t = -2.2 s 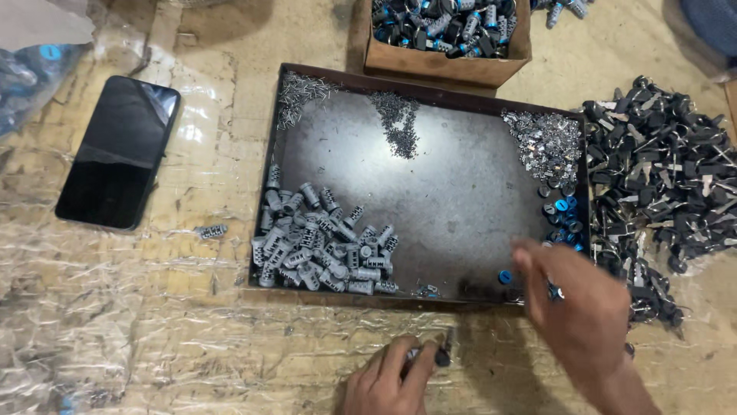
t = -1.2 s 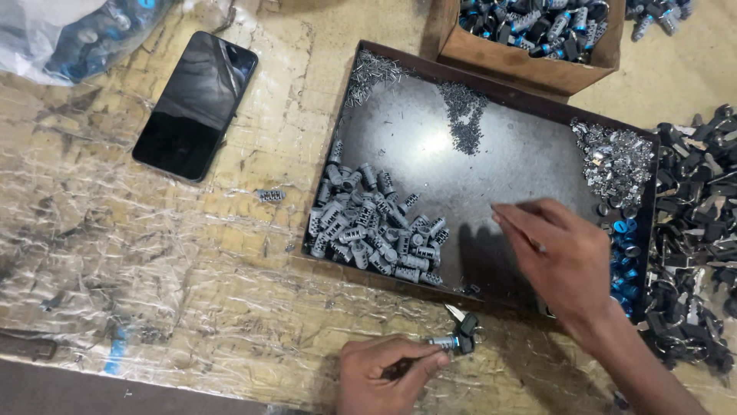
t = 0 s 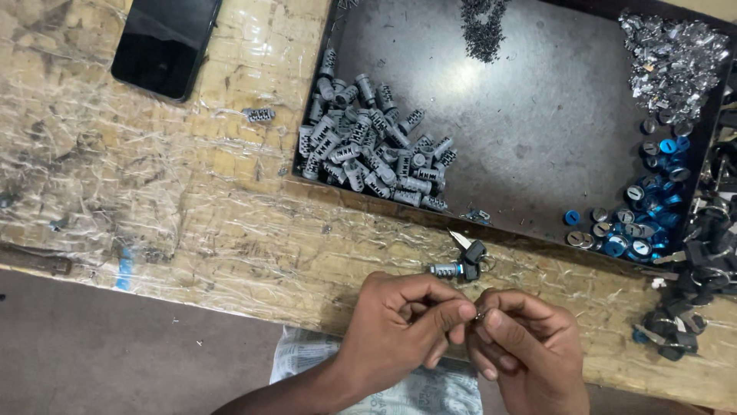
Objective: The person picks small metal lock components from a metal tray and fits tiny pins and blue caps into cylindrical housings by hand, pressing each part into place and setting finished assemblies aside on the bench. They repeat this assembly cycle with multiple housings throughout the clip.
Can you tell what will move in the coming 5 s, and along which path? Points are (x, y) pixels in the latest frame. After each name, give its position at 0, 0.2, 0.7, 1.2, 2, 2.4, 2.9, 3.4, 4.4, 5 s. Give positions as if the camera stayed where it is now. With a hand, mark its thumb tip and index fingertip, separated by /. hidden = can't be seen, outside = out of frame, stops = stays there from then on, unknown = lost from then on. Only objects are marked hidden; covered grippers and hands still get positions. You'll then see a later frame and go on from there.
grey cylindrical lock housing: hidden hidden hidden hidden hidden hidden (353, 71) (461, 228) (474, 325) (468, 327)
left hand: (466, 307)/(468, 318) (461, 306)/(461, 315) (438, 270)/(434, 279) (430, 258)/(432, 264) (452, 295)/(461, 300) (430, 274)/(436, 277) (437, 268)/(440, 272) (397, 254)/(411, 272) (466, 319)/(461, 329) (469, 334)/(462, 317)
right hand: (501, 320)/(485, 312) (484, 318)/(478, 308) (447, 65)/(445, 54) (438, 116)/(445, 107) (479, 313)/(490, 286) (485, 235)/(484, 237) (353, 74)/(361, 51) (472, 234)/(471, 214) (488, 337)/(489, 310) (443, 344)/(469, 336)

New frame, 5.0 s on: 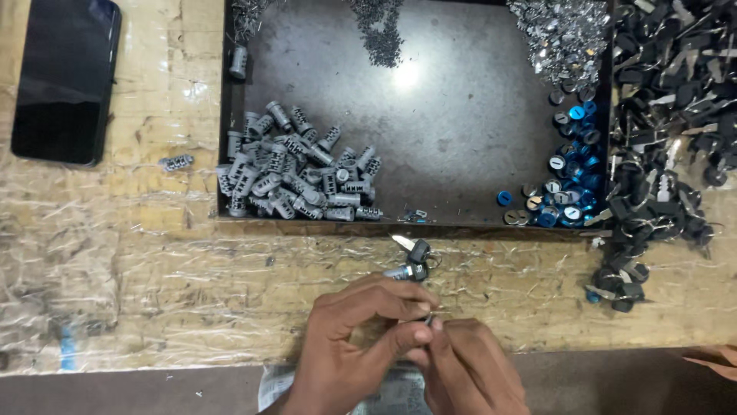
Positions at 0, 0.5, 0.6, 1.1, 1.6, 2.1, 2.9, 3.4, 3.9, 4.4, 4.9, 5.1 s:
black-headed keys with lock cylinder: (412, 263) (412, 263) (412, 263) (412, 263) (412, 263) (401, 260) (407, 343) (456, 261) hidden hidden hidden hidden
grey cylindrical lock housing: (427, 323) (401, 293) (400, 296) (414, 339) (412, 350) (345, 305) (388, 332) (432, 268) hidden hidden hidden hidden
blue lock cap: (504, 198) (493, 187) (489, 188) (422, 332) (416, 347) (350, 299) (393, 329) (450, 265) hidden hidden hidden hidden
left hand: (426, 331)/(417, 315) (391, 290)/(393, 285) (394, 291)/(394, 285) (417, 337)/(410, 327) (424, 352)/(430, 345) (356, 300)/(356, 288) (377, 334)/(395, 316) (412, 292)/(409, 274) (358, 275)/(372, 285) (365, 278)/(372, 287) (426, 314)/(431, 317) (414, 301)/(421, 302)
right hand: (411, 345)/(430, 331) (496, 202)/(504, 191) (491, 202)/(500, 188) (427, 339)/(434, 327) (407, 356)/(422, 345) (404, 266)/(411, 238) (418, 329)/(419, 317) (477, 252)/(456, 226) outside (530, 45)/(540, 47) (449, 333)/(444, 311) (522, 231)/(524, 209)

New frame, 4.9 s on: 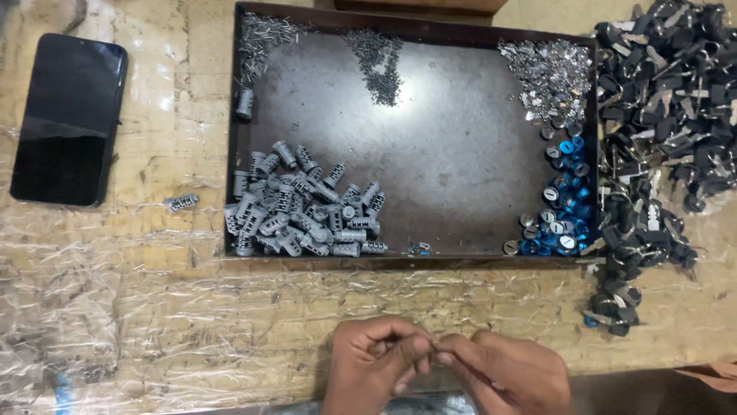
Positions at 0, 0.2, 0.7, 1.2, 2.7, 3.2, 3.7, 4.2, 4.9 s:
small metal lock shutter piece: (433, 344) hidden hidden hidden hidden hidden hidden (437, 349) (424, 357)
left hand: (427, 343)/(433, 346) (415, 330)/(422, 331) (409, 326)/(410, 332) (435, 336)/(438, 337) (379, 301)/(382, 309) (381, 299)/(380, 304) (372, 300)/(376, 309) (423, 351)/(432, 353) (408, 356)/(415, 359)
right hand: (451, 362)/(445, 339) (517, 260)/(519, 238) (517, 220)/(517, 206) (478, 336)/(483, 324) (395, 148)/(398, 144) (349, 84)/(320, 89) (391, 257)/(398, 235) (440, 356)/(455, 355) (437, 364)/(449, 337)

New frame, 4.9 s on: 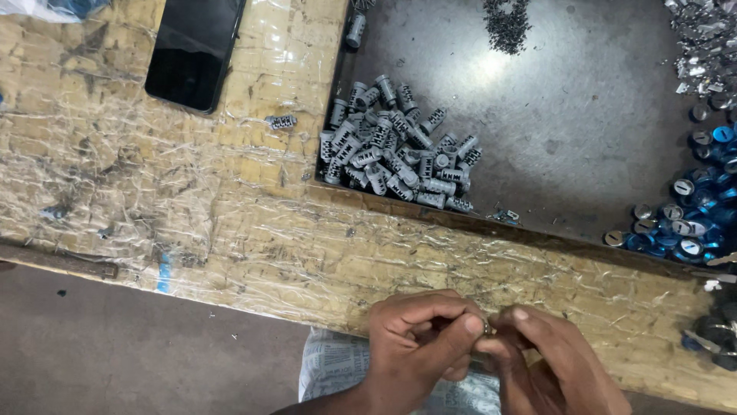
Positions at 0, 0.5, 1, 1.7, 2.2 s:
grey cylindrical lock housing: (356, 30) (356, 30) (356, 30) (461, 55) (486, 287)
small metal lock shutter piece: (487, 329) (477, 294) (450, 271) (463, 280) (476, 289)
left hand: (473, 323)/(480, 328) (460, 292)/(466, 293) (436, 278)/(441, 276) (436, 264)/(436, 274) (457, 286)/(467, 304)
right hand: (497, 340)/(517, 317) (497, 321)/(489, 296) (464, 276)/(457, 258) (481, 82)/(484, 55) (515, 307)/(517, 273)

